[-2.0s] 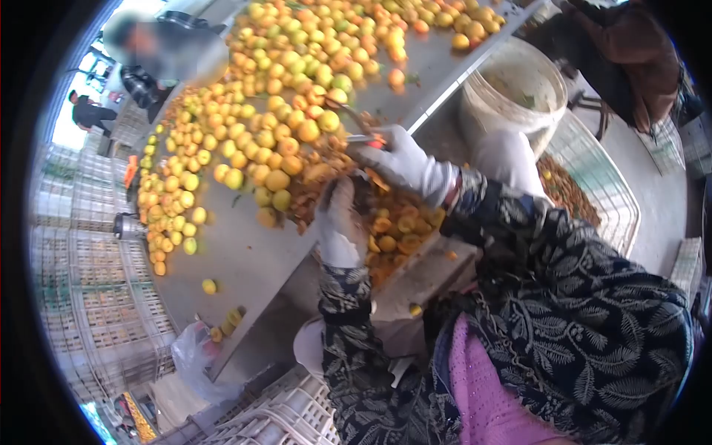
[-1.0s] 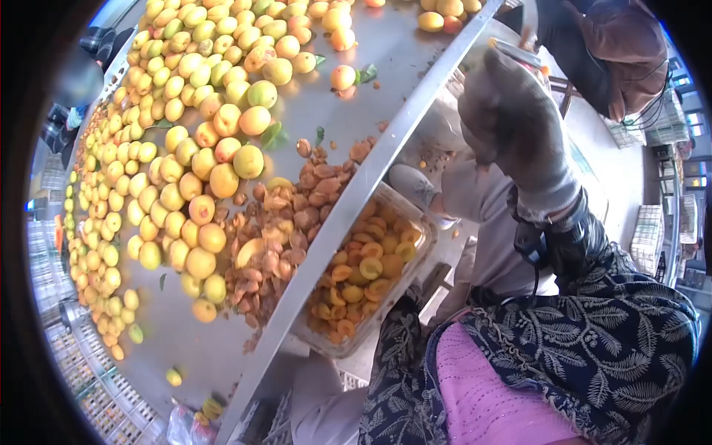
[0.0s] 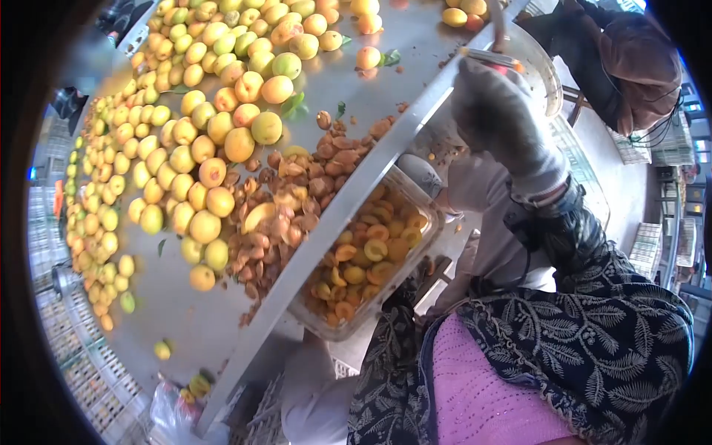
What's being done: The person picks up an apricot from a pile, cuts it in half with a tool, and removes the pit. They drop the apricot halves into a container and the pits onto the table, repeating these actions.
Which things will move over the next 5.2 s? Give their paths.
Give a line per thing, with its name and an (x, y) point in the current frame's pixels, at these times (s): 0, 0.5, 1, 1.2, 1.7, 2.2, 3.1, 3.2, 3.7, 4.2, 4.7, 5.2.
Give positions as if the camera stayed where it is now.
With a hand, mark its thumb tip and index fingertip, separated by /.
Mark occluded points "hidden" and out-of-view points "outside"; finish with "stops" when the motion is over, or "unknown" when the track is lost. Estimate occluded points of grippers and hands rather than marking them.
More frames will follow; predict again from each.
curved knife with red handle: (497, 56) (497, 111) (461, 157) (287, 127) (321, 12) (470, 34) (501, 26) (499, 22) (474, 27) (444, 35) (430, 36) (422, 38)
orange apricot half: hidden (438, 258) (401, 290) (355, 273) (257, 231) (259, 241) hidden hidden hidden hidden hidden hidden
left hand: (446, 262)/(450, 252) (436, 256)/(444, 243) (391, 279)/(387, 251) (294, 242)/(311, 225) (253, 220)/(258, 205) (236, 211)/(252, 227) (390, 241)/(410, 221) (388, 226)/(402, 206) (369, 255)/(372, 234) (348, 264)/(354, 245) (363, 245)/(371, 230) (402, 218)/(409, 191)
right hand: (467, 63)/(466, 96) (480, 125)/(467, 161) (401, 214)/(352, 228) (226, 229)/(230, 239) (276, 34)/(284, 80) (442, 42)/(437, 59) (491, 36)/(479, 69) (489, 36)/(479, 69) (460, 43)/(454, 75) (425, 56)/(416, 85) (417, 61)/(401, 76) (413, 60)/(397, 78)

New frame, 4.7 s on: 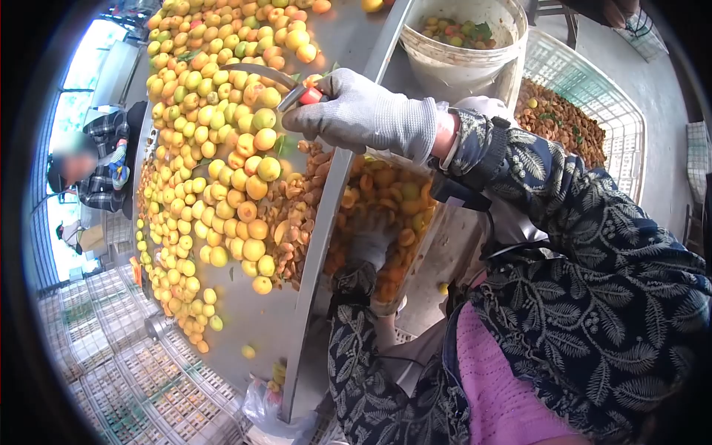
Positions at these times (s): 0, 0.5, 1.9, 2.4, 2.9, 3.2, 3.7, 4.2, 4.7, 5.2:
curved knife with red handle: (295, 89) (296, 90) (231, 284) (248, 273) (249, 227) (258, 301) (268, 295) (280, 303) (304, 287) (308, 309)
yellow apricot: hidden hidden (246, 287) (247, 303) (238, 300) (236, 309) (249, 285) (248, 321) (267, 313) (291, 323)
left hand: (390, 235)/(395, 220) (417, 203)/(415, 177) (218, 309)/(233, 260) (233, 311)/(238, 279) (224, 306)/(226, 287) (221, 324)/(225, 292) (235, 310)/(242, 274) (242, 341)/(236, 299) (277, 324)/(255, 287) (309, 331)/(284, 302)
right hand: (287, 125)/(297, 130) (290, 120)/(301, 129) (250, 313)/(255, 284) (259, 300)/(269, 289) (258, 251)/(262, 232) (269, 321)/(268, 293) (273, 315)/(261, 287) (293, 325)/(297, 309) (313, 310)/(308, 291) (318, 329)/(327, 312)

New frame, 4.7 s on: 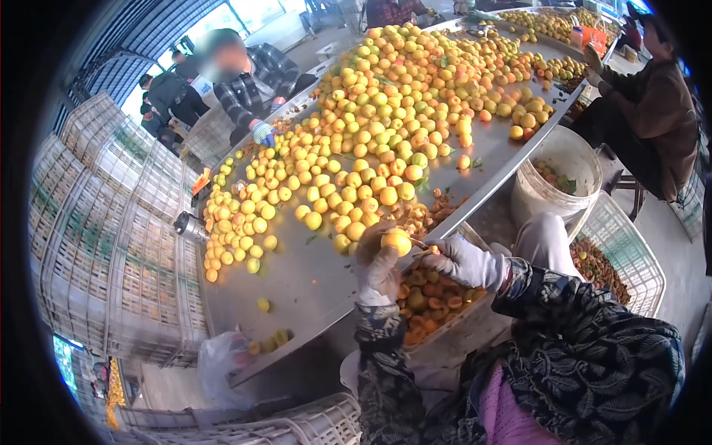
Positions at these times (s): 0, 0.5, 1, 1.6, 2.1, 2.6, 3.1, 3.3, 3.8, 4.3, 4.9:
curved knife with red handle: (425, 247) (428, 254) (425, 190) (403, 238) (421, 201) (435, 205) (442, 230) (436, 237) (435, 220) (433, 218) (421, 229)
yellow apricot: (396, 243) (404, 260) (420, 231) (410, 234) (403, 236) (429, 249) hidden hidden hidden hidden hidden
left hand: (404, 249)/(397, 226) (416, 270)/(410, 245) (428, 241)/(405, 219) (390, 231)/(409, 239) (380, 231)/(402, 227) (408, 240)/(428, 239) (447, 267)/(429, 257) (440, 275)/(428, 268) (438, 253)/(421, 236) (437, 257)/(418, 235) (403, 254)/(403, 237)
right hand: (426, 261)/(418, 257) (432, 264)/(428, 271) (422, 209)/(412, 203) (402, 240)/(417, 236) (418, 212)/(408, 215) (436, 209)/(438, 237) (438, 250)/(443, 240) (438, 247)/(445, 238) (433, 245)/(439, 237) (429, 244)/(440, 237) (419, 251)/(424, 236)

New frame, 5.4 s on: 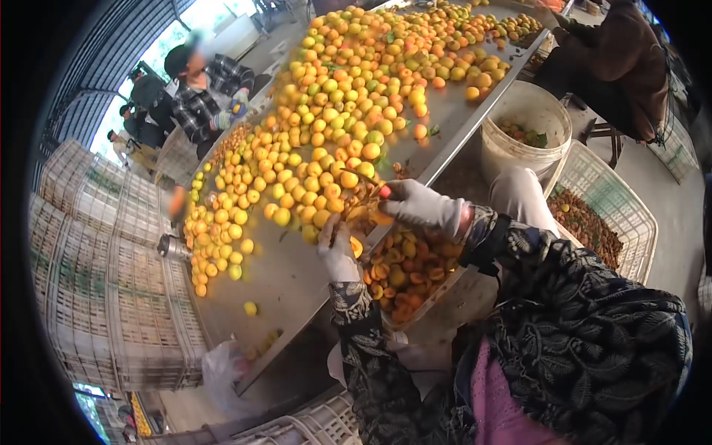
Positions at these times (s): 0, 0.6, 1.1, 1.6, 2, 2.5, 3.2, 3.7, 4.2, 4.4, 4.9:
curved knife with red handle: (378, 189) (352, 169) (328, 172) (343, 190) (344, 192) (348, 195) (351, 195) (351, 212) (366, 214) (366, 205) (380, 215)
yellow-orange apricot: (348, 179) (343, 177) (328, 194) (328, 203) (326, 206) (332, 209) (314, 210) (324, 209) (331, 213) (339, 206) (346, 213)
left hand: (341, 223)/(340, 216) (319, 224)/(331, 218) (327, 215)/(310, 202) (318, 210)/(324, 196) (312, 210)/(330, 197) (320, 213)/(337, 199) (299, 216)/(320, 202) (310, 219)/(332, 198) (342, 225)/(334, 202) (334, 214)/(342, 199) (363, 220)/(349, 205)
right hand: (381, 208)/(381, 205) (359, 181)/(358, 168) (330, 193)/(340, 189) (345, 199)/(347, 203) (347, 200)/(346, 206) (348, 205)/(350, 210) (352, 205)/(360, 200) (352, 223)/(349, 216) (366, 225)/(372, 226) (367, 215)/(371, 218) (382, 228)/(377, 231)

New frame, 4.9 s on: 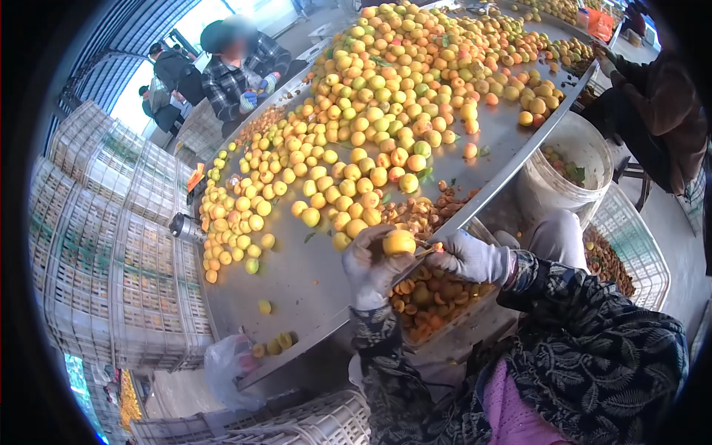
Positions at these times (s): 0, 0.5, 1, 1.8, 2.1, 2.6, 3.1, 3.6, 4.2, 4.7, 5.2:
curved knife with red handle: (429, 245) (436, 252) (434, 194) (445, 181) (447, 199) (444, 153) (397, 192) (445, 149) (400, 172) (394, 224) (401, 233)
yellow-orange apricot: (399, 244) (405, 260) (422, 238) (419, 242) (449, 240) (427, 250) (421, 265) (401, 243) (423, 255) hidden hidden
left hand: (414, 251)/(398, 230) (418, 271)/(410, 244) (436, 244)/(412, 220) (394, 233)/(423, 238) (444, 238)/(438, 232) (425, 237)/(431, 230) (435, 254)/(415, 236) (396, 229)/(399, 223) (407, 228)/(423, 229) (365, 231)/(382, 213) (373, 237)/(390, 229)
right hand: (431, 261)/(423, 261) (438, 263)/(430, 263) (432, 210)/(419, 205) (429, 204)/(432, 216) (434, 214)/(433, 217) (422, 169)/(414, 182) (382, 214)/(388, 224) (427, 161)/(429, 179) (412, 188)/(404, 179) (395, 249)/(387, 226) (408, 243)/(410, 241)

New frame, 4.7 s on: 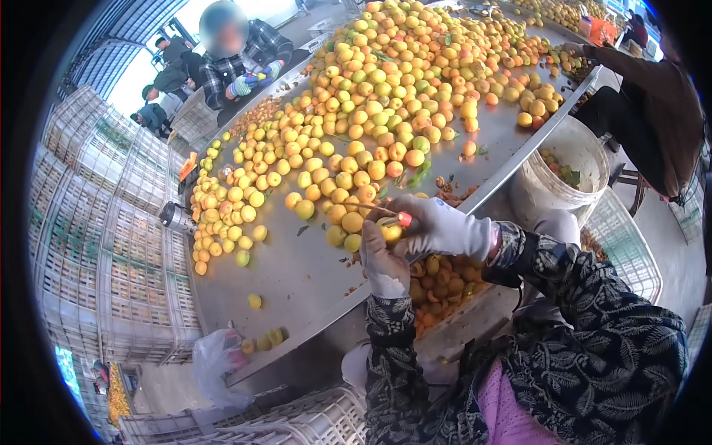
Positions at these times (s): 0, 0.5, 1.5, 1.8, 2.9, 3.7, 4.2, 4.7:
curved knife with red handle: (395, 216) (403, 225) (404, 240) (408, 240) (431, 239) (446, 241) (438, 199) (418, 200)
yellow-green apricot: (389, 229) (392, 241) (377, 237) (387, 235) (395, 241) (416, 248) (413, 230) hidden
left hand: (364, 223)/(382, 206) (373, 229)/(390, 222) (349, 236)/(376, 219) (360, 236)/(382, 223) (394, 244)/(393, 226) (427, 250)/(419, 231) (420, 234)/(411, 222) (410, 234)/(400, 216)
right hand: (396, 241)/(388, 219) (410, 236)/(411, 235) (413, 254)/(419, 244) (411, 251)/(412, 239) (436, 252)/(430, 247) (449, 251)/(437, 245) (434, 213)/(427, 200) (414, 217)/(420, 209)

